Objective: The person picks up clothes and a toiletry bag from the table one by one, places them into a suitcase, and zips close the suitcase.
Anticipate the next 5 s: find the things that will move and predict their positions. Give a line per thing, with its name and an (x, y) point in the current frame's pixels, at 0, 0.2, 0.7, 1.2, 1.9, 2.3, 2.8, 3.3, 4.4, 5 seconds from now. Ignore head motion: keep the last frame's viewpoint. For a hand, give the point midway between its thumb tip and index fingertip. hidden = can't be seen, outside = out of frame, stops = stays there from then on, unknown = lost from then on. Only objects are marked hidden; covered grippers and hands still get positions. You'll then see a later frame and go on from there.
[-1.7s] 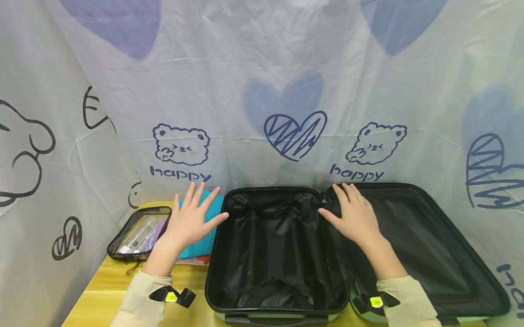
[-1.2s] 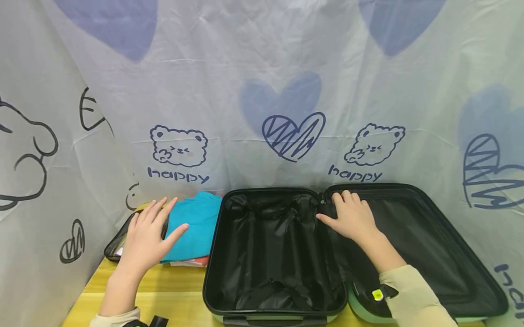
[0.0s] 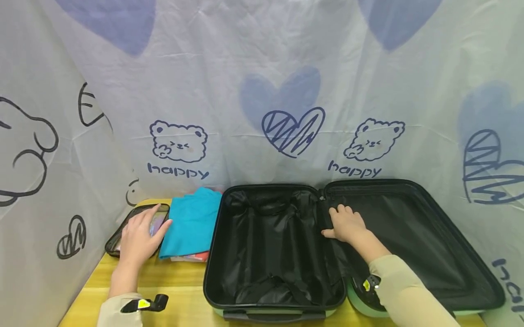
folded turquoise shirt: (191, 223) (191, 223) (191, 223) (191, 223) (192, 220) (191, 221) (191, 222) (190, 222) (176, 216) (171, 207)
left hand: (169, 211) (174, 210) (182, 208) (184, 208) (186, 205) (188, 207) (194, 210) (194, 208) (181, 197) (177, 187)

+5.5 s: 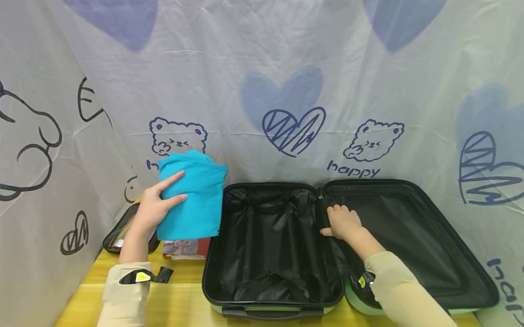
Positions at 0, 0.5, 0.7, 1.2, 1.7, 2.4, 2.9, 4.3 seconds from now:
folded turquoise shirt: (192, 196) (214, 197) (222, 199) (235, 204) (244, 213) (243, 229) (248, 237) (249, 240)
left hand: (188, 181) (209, 182) (217, 183) (231, 187) (243, 195) (243, 208) (245, 219) (265, 211)

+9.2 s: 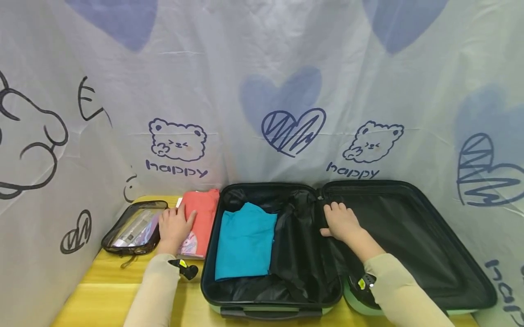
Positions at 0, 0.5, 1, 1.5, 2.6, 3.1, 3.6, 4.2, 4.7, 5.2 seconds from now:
coral shirt with cartoon print: (196, 223) (196, 223) (196, 223) (196, 223) (194, 223) (193, 221) (193, 221) (190, 215) (188, 213) (192, 217)
left hand: (192, 205) (193, 206) (193, 207) (195, 205) (196, 206) (195, 203) (195, 202) (188, 197) (185, 195) (192, 199)

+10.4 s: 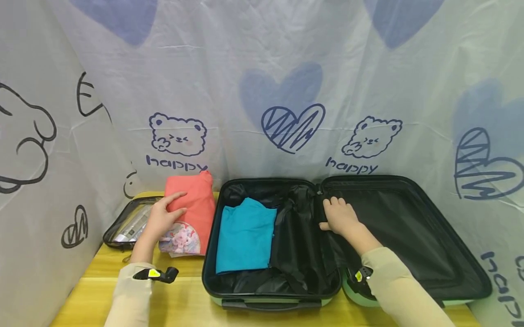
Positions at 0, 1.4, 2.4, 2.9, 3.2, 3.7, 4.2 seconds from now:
coral shirt with cartoon print: (187, 213) (188, 218) (183, 211) (179, 207) (180, 203) (186, 196) (203, 202)
left hand: (189, 199) (182, 203) (169, 198) (164, 189) (167, 183) (172, 172) (188, 177)

